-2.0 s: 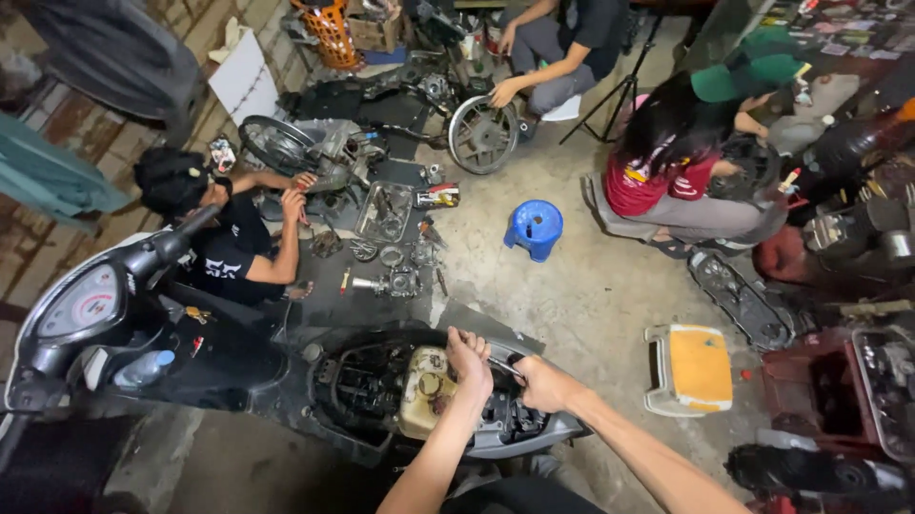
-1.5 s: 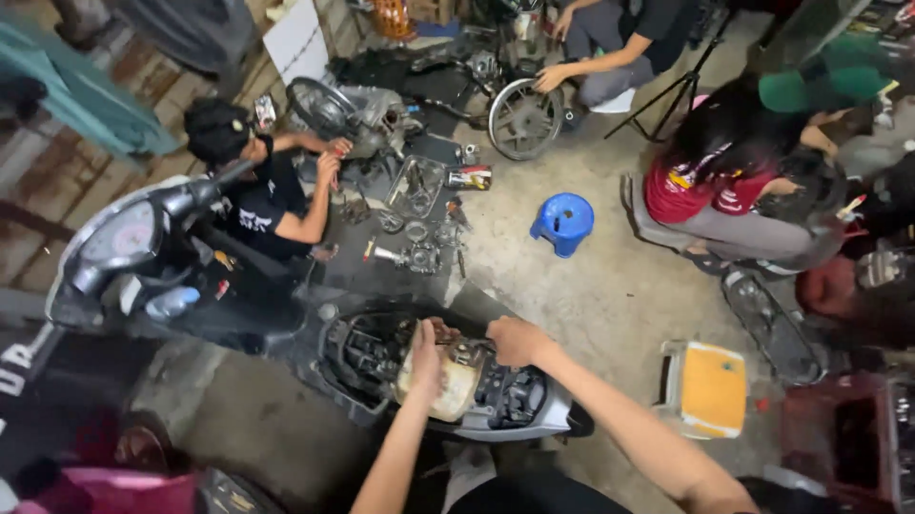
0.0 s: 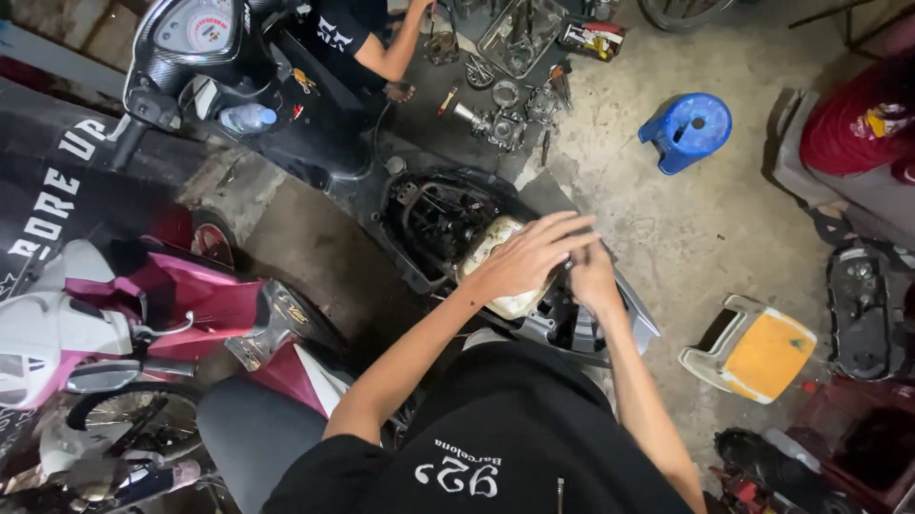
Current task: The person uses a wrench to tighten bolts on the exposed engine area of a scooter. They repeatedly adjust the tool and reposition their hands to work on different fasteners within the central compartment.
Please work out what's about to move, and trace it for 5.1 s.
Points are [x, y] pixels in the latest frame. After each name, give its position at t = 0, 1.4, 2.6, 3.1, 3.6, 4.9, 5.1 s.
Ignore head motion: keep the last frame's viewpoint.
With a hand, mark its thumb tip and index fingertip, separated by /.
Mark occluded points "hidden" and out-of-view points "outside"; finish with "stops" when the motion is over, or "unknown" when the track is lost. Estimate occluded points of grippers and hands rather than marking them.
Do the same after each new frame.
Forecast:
metal T-handle wrench: [569, 260] [589, 274] [584, 296] [585, 272] [581, 289] [599, 297] [599, 298]
left hand: [569, 251]/[598, 237] [573, 280]/[551, 276] unknown
right hand: [577, 259]/[576, 231] [620, 284]/[623, 278] [621, 236]/[611, 259] [585, 318]/[588, 307] [570, 302]/[567, 313] [580, 314]/[566, 308] [576, 307]/[574, 316]

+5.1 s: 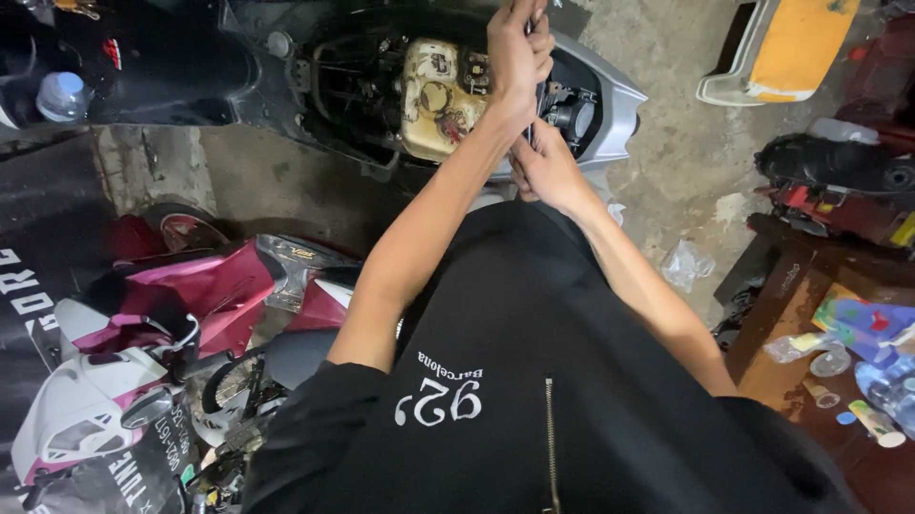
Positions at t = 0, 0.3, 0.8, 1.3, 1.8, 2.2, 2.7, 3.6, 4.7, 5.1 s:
metal T-handle wrench: [535, 103] [532, 95] [518, 92] [531, 107] [505, 62] [527, 73] [520, 87] [493, 47] [498, 35] [497, 36]
left hand: outside/[542, 21] outside/[531, 22] [445, 26]/[461, 61] [460, 47]/[473, 79] [431, 74]/[436, 105] [437, 95]/[444, 125] [432, 87]/[445, 122] unknown
right hand: [512, 131]/[514, 143] [501, 147]/[530, 147] [553, 130]/[555, 133] [577, 146]/[578, 133] [543, 81]/[547, 61] [585, 71]/[556, 28] [505, 85]/[507, 97] [497, 65]/[494, 68] [515, 59]/[500, 72] [499, 64]/[495, 71]

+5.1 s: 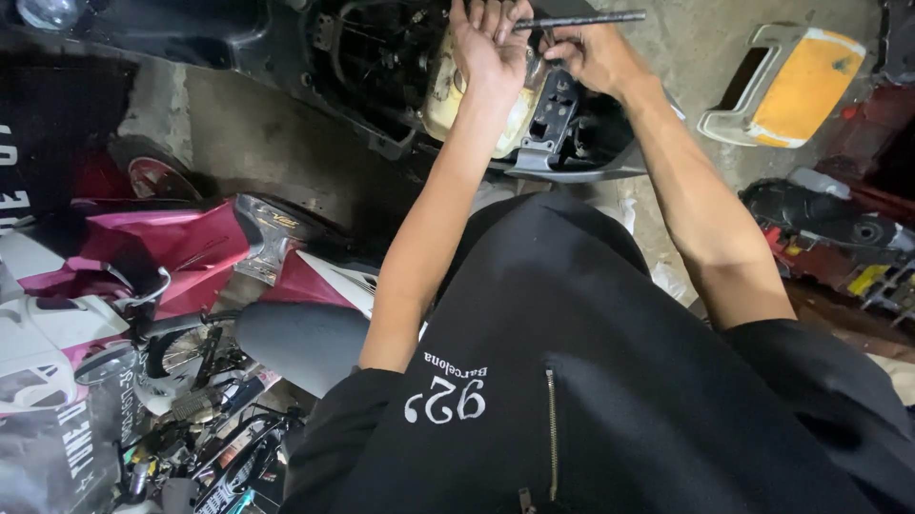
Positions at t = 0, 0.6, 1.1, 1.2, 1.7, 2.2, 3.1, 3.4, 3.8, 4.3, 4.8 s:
metal T-handle wrench: [558, 21] [535, 17] [535, 28] [547, 24] [515, 32] [518, 33] [517, 30] [505, 37] [539, 7] [531, 10] outside
left hand: outside/[477, 30] outside outside/[471, 12] outside/[482, 12] outside [518, 25]/[486, 38] [525, 28]/[492, 40] [513, 42]/[494, 70] [506, 39]/[496, 74] [418, 8]/[428, 25] outside
right hand: [550, 52]/[545, 58] [557, 39]/[562, 52] [600, 16]/outside outside [543, 51]/[557, 40] [536, 67]/[549, 56] [551, 20]/[560, 31] [523, 24]/[533, 28] outside outside/[515, 10] outside/[498, 14]

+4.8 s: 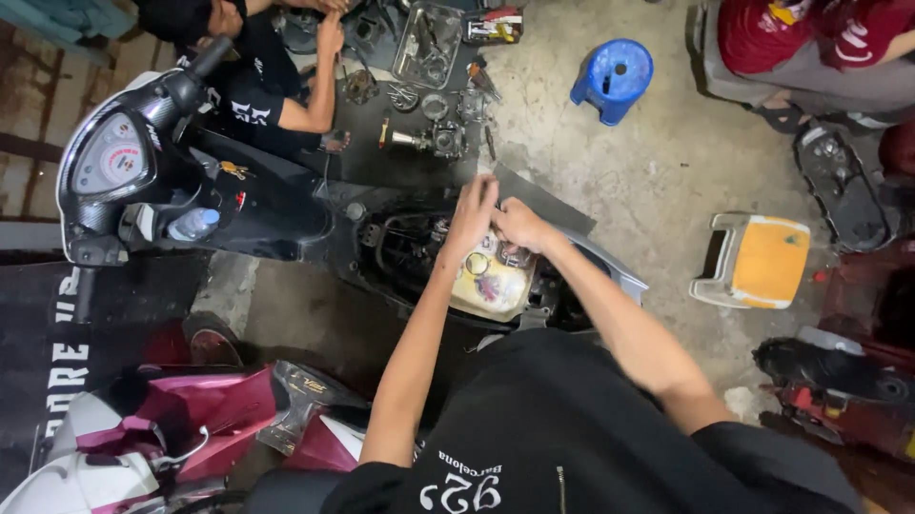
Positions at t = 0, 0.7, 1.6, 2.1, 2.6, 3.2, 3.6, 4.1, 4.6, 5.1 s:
metal T-handle wrench: [495, 214] [494, 224] [508, 230] [485, 204] [512, 217] [511, 206] [493, 215] [495, 224] [509, 207] [495, 200]
left hand: [494, 180]/[497, 181] [488, 217]/[476, 210] [504, 256]/[506, 263] [462, 220]/[461, 198] [499, 227]/[487, 225] [493, 249]/[498, 251] [481, 225]/[482, 198] [500, 228]/[479, 226] [504, 231]/[510, 253] [468, 234]/[464, 218]
right hand: [488, 210]/[493, 224] [506, 251]/[511, 248] [501, 223]/[499, 220] [497, 229]/[500, 217] [532, 213]/[551, 190] [496, 213]/[510, 214] [508, 253]/[515, 239] [515, 248]/[514, 208] [500, 203]/[534, 193] [511, 235]/[504, 194]

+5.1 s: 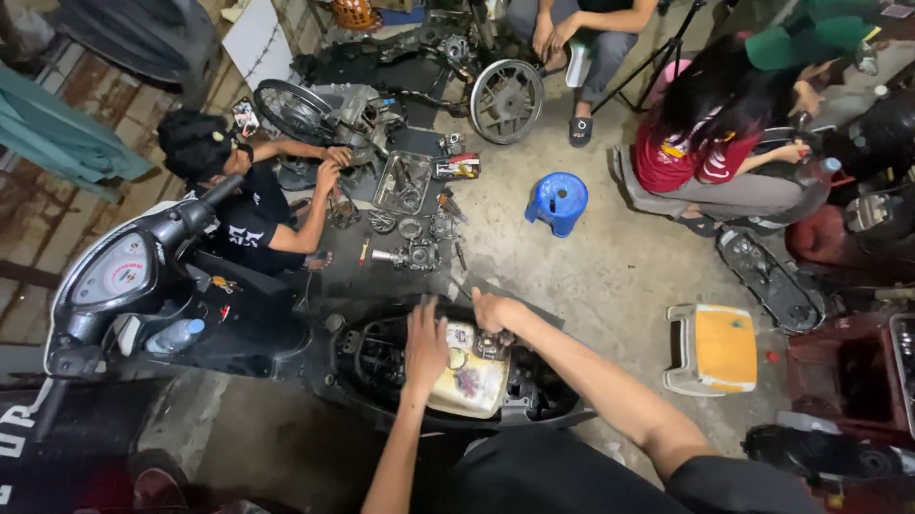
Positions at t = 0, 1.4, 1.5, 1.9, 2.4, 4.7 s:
metal T-handle wrench: [469, 296] [475, 309] [476, 310] [490, 298] [485, 324] [502, 328]
left hand: [447, 320]/[443, 307] [472, 317]/[464, 310] [472, 318]/[465, 318] [494, 347]/[494, 345] [473, 325]/[465, 303] [494, 330]/[514, 355]
right hand: [485, 325]/[477, 291] [486, 318]/[494, 313] [489, 317]/[485, 299] [479, 310]/[489, 311] [493, 331]/[488, 316] [484, 309]/[499, 306]

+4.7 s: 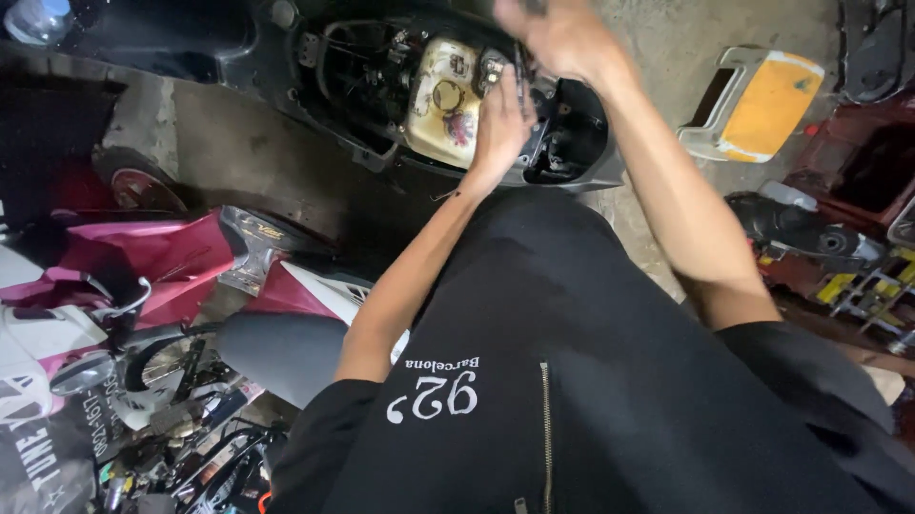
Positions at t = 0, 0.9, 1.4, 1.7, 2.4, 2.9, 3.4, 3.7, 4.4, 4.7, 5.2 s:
metal T-handle wrench: [519, 64] [523, 27] [520, 11] [528, 14] [514, 41] [519, 29] [509, 33] [524, 17] [503, 40] [527, 25] [489, 44]
left hand: [506, 67]/[527, 111] [525, 52]/[544, 98] [496, 57]/[490, 64] [522, 84]/[517, 55] [501, 56]/[487, 40] [527, 55]/[544, 95] [508, 59]/[490, 38] [525, 48]/[516, 64] [509, 67]/[496, 60] [520, 50]/[532, 92] [483, 68]/[466, 34]
right hand: [497, 25]/[521, 22] [512, 12]/outside [517, 51]/[501, 58] [541, 24]/outside [504, 59]/[514, 44] [501, 22]/[527, 58] [517, 33]/[521, 30] outside/[544, 5] [506, 55]/[504, 55] outside [501, 50]/[511, 44]

